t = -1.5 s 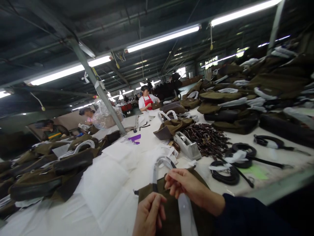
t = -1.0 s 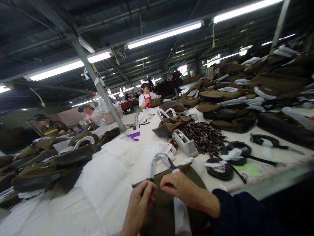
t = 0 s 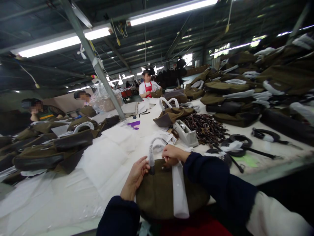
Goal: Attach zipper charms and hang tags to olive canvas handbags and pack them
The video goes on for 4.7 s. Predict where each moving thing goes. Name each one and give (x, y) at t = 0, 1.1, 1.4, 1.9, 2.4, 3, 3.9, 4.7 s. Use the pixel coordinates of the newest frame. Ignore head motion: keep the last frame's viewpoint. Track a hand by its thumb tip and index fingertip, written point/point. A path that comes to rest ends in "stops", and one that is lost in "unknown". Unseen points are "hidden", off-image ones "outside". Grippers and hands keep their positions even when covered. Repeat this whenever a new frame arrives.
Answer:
brown hang tag with barcode label: hidden (160, 159) (156, 164) (152, 177) (154, 175) (153, 176) hidden (153, 176)
left hand: (148, 160)/(148, 157) (151, 161)/(150, 164) (149, 161)/(149, 165) (149, 163)/(149, 167) (150, 163)/(151, 166) (152, 162)/(152, 165) (161, 172)/(162, 170) (155, 167)/(155, 169)
right hand: (163, 157)/(165, 160) (153, 153)/(155, 160) (157, 163)/(159, 163) (154, 166)/(152, 163) (151, 166)/(149, 164) (150, 169)/(151, 170) (152, 155)/(154, 156) (154, 154)/(156, 156)

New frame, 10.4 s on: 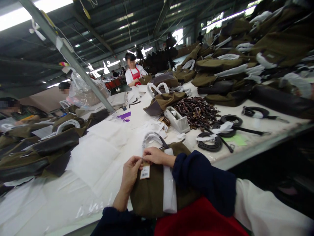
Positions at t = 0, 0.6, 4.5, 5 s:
olive canvas handbag with white-wrapped handles: (161, 184) (163, 186) hidden (163, 175)

